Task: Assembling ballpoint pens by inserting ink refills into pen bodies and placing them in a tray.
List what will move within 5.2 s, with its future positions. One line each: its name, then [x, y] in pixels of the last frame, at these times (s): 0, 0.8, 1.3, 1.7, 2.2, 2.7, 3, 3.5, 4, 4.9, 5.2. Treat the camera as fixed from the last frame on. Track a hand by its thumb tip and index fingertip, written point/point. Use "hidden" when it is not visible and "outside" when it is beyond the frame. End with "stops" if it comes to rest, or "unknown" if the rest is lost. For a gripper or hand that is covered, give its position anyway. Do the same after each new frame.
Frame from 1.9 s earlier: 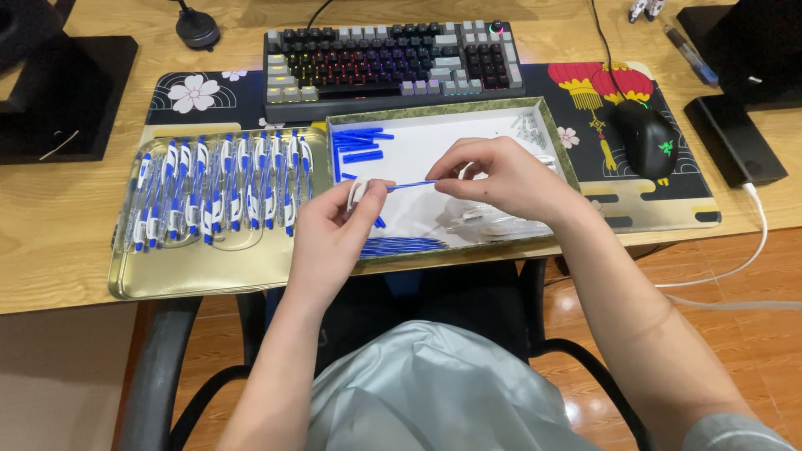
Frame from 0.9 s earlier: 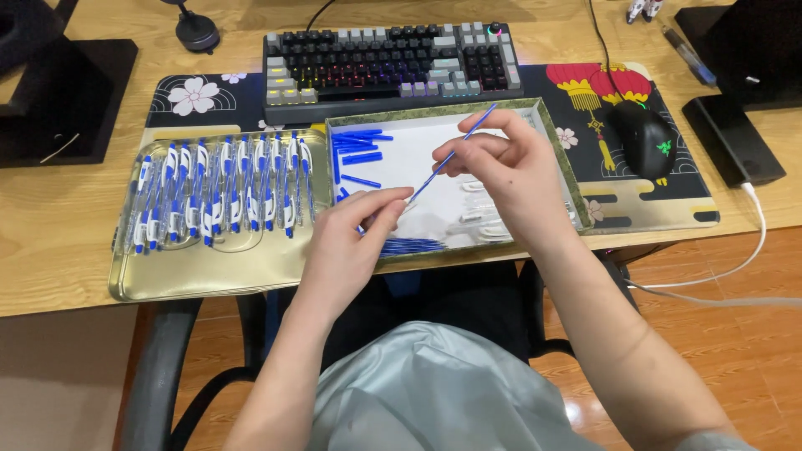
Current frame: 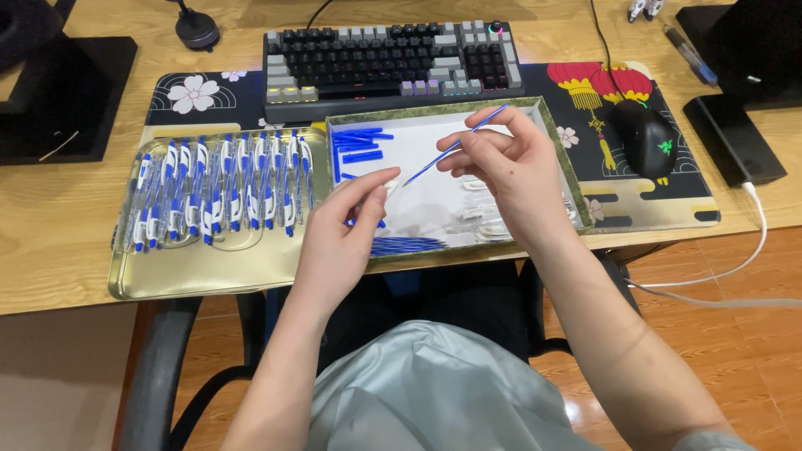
clear pen body with white clip: [370, 205] [356, 202] [357, 203] [360, 206] [359, 208] [359, 207] [347, 203] [349, 205] [363, 216] [355, 215] [356, 247]
short blue pen plunger: hidden hidden hidden hidden hidden hidden [377, 144] [388, 177] [401, 178] [384, 187] [321, 182]
left hand: [379, 190]/[397, 167] [370, 189]/[378, 174] [375, 190]/[381, 181] [375, 193]/[383, 184] [375, 194]/[383, 184] [374, 193]/[379, 176] [362, 186]/[368, 174] [366, 187]/[368, 179] [388, 197]/[390, 189] [387, 192]/[388, 185] [355, 174]/[373, 221]
right hand: [465, 136]/[466, 123] [411, 158]/[401, 142] [394, 162]/[392, 141] [382, 156]/[384, 144] [367, 163]/[369, 152] [377, 162]/[369, 156] [393, 149]/[383, 141] [409, 179]/[393, 170] [412, 175]/[399, 152] [394, 180]/[378, 183] [414, 174]/[394, 167]

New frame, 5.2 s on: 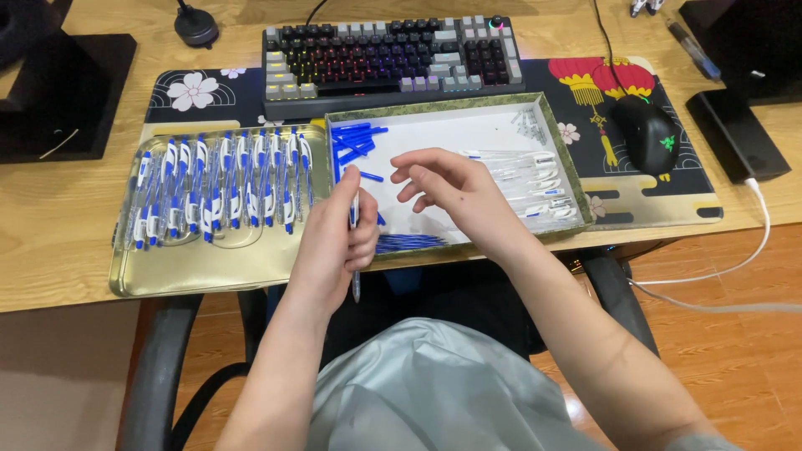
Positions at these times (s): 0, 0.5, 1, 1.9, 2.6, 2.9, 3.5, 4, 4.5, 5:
clear pen body with white clip: [355, 244] [349, 248] [156, 197] [167, 216] [173, 210] hidden hidden hidden hidden hidden
short blue pen plunger: [319, 178] [206, 169] [84, 158] hidden hidden hidden hidden hidden hidden hidden
clear pen body with white clip: hidden hidden hidden [499, 156] [499, 156] [499, 156] [505, 156] [509, 156] [498, 141] [416, 164]
left hand: [354, 171]/[372, 218] [324, 168]/[332, 211] [102, 162]/[128, 159] [172, 202]/[167, 198] [188, 195]/[171, 195] [215, 185]/[208, 189] [305, 182]/[309, 187] [322, 187]/[327, 191] [343, 187]/[346, 186] [374, 192]/[383, 182]
right hand: [413, 171]/[393, 163] [424, 171]/[402, 166] [422, 170]/[400, 172] [408, 178]/[388, 190] [407, 231]/[404, 227] [407, 223]/[406, 216] [499, 173]/[495, 157] [494, 159]/[495, 158] [490, 142]/[487, 138] [448, 113]/[442, 136]

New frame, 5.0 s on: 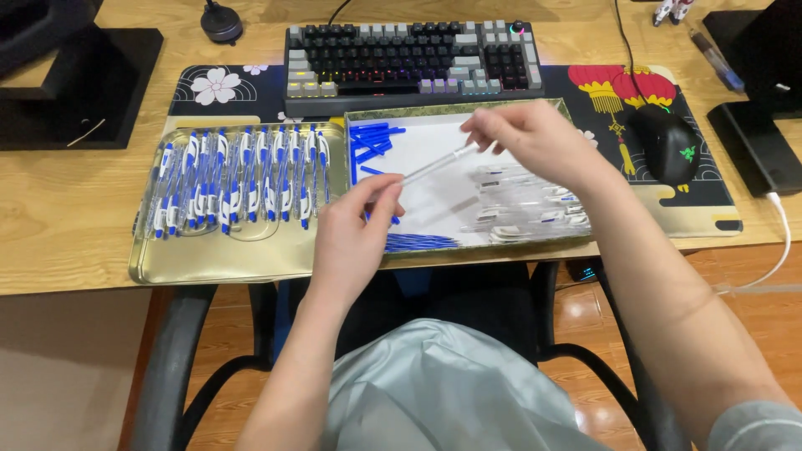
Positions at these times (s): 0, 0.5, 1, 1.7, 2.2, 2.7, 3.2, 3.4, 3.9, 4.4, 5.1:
clear pen body with white clip: [441, 163] [388, 141] [392, 174] [410, 185] [418, 189] [420, 204] [424, 209] [426, 210] [423, 207] [401, 196] [391, 194]
small metal spring: hidden hidden hidden hidden [543, 97] [470, 169] [456, 173] [455, 175] [451, 171] hidden hidden
left hand: [396, 189]/[404, 181] [373, 187]/[381, 147] [399, 220]/[417, 178] [406, 232]/[432, 201] [417, 199]/[445, 194] [423, 213]/[436, 182] [419, 218]/[442, 176] [423, 218]/[448, 172] [419, 218]/[442, 174] [411, 203]/[415, 174] [401, 198]/[406, 173]
right hand: [472, 114]/[464, 137] [526, 139]/[531, 138] [533, 131]/[535, 133] [540, 127]/[533, 124] [559, 100]/[545, 92] [479, 173]/[466, 143] [464, 179]/[451, 160] [464, 180]/[450, 159] [456, 180]/[446, 158] [430, 161]/[428, 159] [393, 216]/[395, 207]

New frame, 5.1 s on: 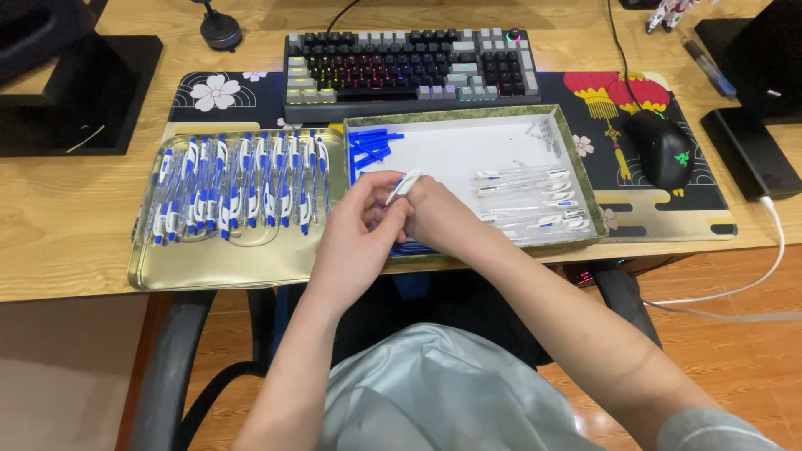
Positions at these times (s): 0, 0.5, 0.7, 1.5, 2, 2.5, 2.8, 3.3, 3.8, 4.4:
clear pen body with white clip: [391, 200] [365, 189] [361, 186] [359, 188] [361, 190] [320, 180] [313, 177] [319, 182] [342, 200] [379, 218]
thin blue ink refill: hidden hidden hidden hidden hidden hidden hidden [414, 244] [411, 183] [434, 155]
left hand: [401, 204]/[406, 179] [375, 193]/[381, 168] [369, 191]/[372, 167] [370, 192]/[373, 168] [370, 194]/[374, 172] [333, 180]/[335, 160] [321, 177]/[325, 161] [330, 181]/[333, 160] [359, 185]/[369, 167] [406, 204]/[411, 194]
right hand: [392, 221]/[394, 213] [382, 205]/[386, 192] [376, 216]/[381, 202] [402, 158]/[404, 147] [397, 157]/[396, 143] [447, 168]/[447, 167] [419, 253]/[420, 243] [424, 248]/[428, 245] [422, 200]/[395, 168] [433, 135]/[447, 98]

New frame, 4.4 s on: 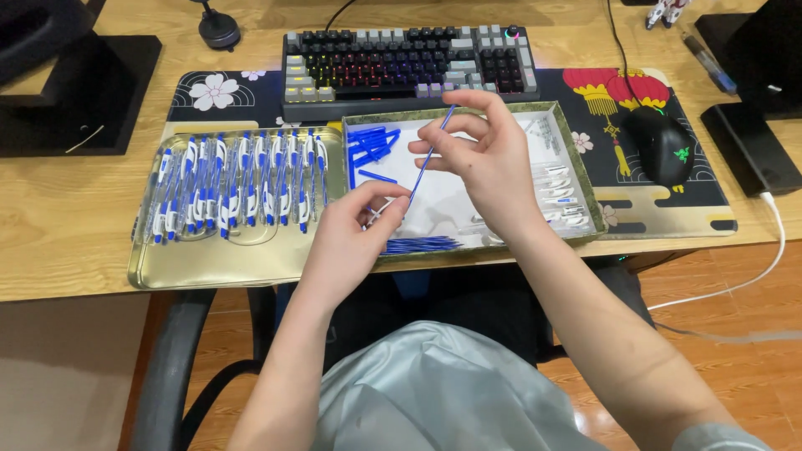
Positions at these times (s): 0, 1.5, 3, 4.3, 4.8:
clear pen body with white clip: [376, 217] [337, 202] [343, 206] [347, 207] [350, 209]
short blue pen plunger: hidden [391, 212] hidden [405, 198] [405, 198]
left hand: [403, 202]/[409, 193] [363, 185]/[363, 181] [369, 189]/[371, 187] [373, 192]/[376, 188] [372, 188]/[381, 188]
right hand: [430, 133]/[444, 96] [380, 185]/[378, 179] [408, 178]/[406, 172] [403, 175]/[402, 164] [408, 180]/[396, 169]

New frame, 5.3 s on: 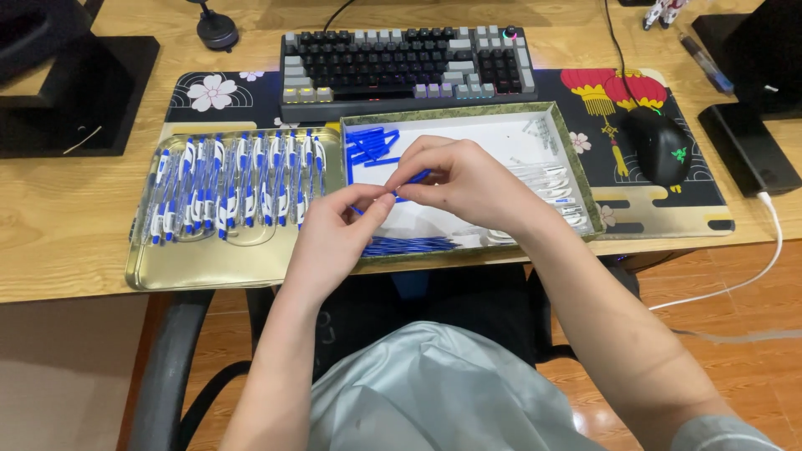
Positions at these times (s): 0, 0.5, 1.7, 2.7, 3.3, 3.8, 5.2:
clear pen body with white clip: [362, 215] [366, 215] [365, 248] [183, 200] [201, 175] [203, 172] hidden
short blue pen plunger: [415, 179] [402, 178] hidden [121, 155] hidden hidden hidden
left hand: [388, 198]/[394, 193] [390, 196]/[398, 192] [351, 175]/[370, 199] [126, 161]/[161, 145] [207, 178]/[202, 159] [210, 166]/[203, 156] [350, 177]/[356, 163]
right hand: [402, 194]/[386, 186] [409, 167]/[405, 155] [429, 182]/[409, 175] [437, 183]/[417, 188] [437, 190]/[415, 183] [475, 167]/[463, 155] [483, 142]/[473, 136]

